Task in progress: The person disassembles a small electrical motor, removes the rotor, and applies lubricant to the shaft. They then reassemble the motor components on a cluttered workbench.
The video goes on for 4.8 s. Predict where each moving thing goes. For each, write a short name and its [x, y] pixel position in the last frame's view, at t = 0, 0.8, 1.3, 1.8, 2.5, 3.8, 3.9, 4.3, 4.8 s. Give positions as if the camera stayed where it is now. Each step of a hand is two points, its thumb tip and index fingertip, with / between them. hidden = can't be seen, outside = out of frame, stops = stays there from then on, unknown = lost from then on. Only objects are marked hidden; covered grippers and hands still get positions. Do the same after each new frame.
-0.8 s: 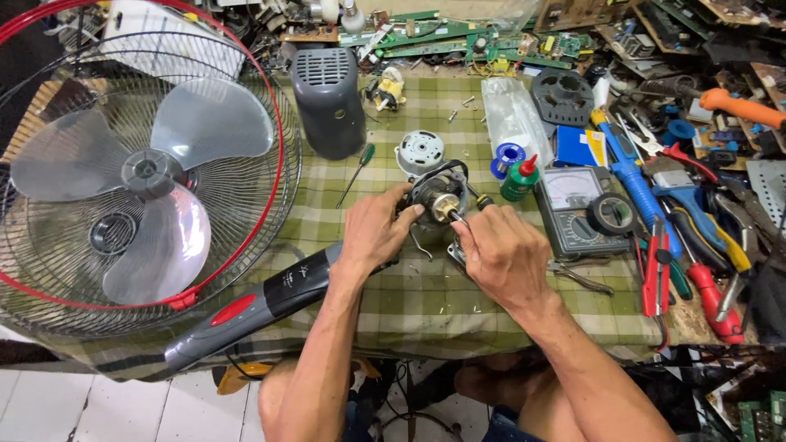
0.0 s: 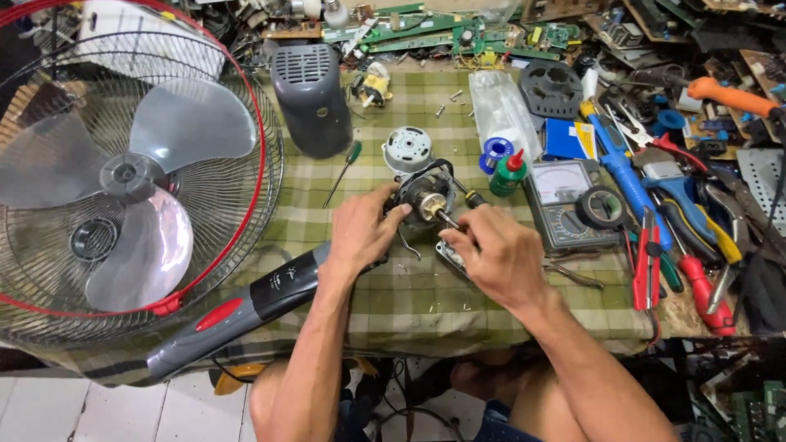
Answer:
grey fan neck with red oval and motor mount: [282, 287] [282, 285] [282, 286] [287, 289] [283, 289] [298, 272] stops
left hand: [405, 208]/[398, 191] [404, 207]/[397, 190] [402, 210]/[396, 189] [407, 214]/[401, 193] [338, 295]/[318, 239] [354, 279]/[333, 227] stops
right hand: [443, 232]/[464, 226] [438, 221]/[465, 242] [436, 221]/[466, 242] [441, 224]/[470, 244] [430, 239]/[465, 214] [687, 388]/[686, 417] [657, 362]/[665, 379] [682, 354]/[633, 339] [595, 338]/[708, 323]

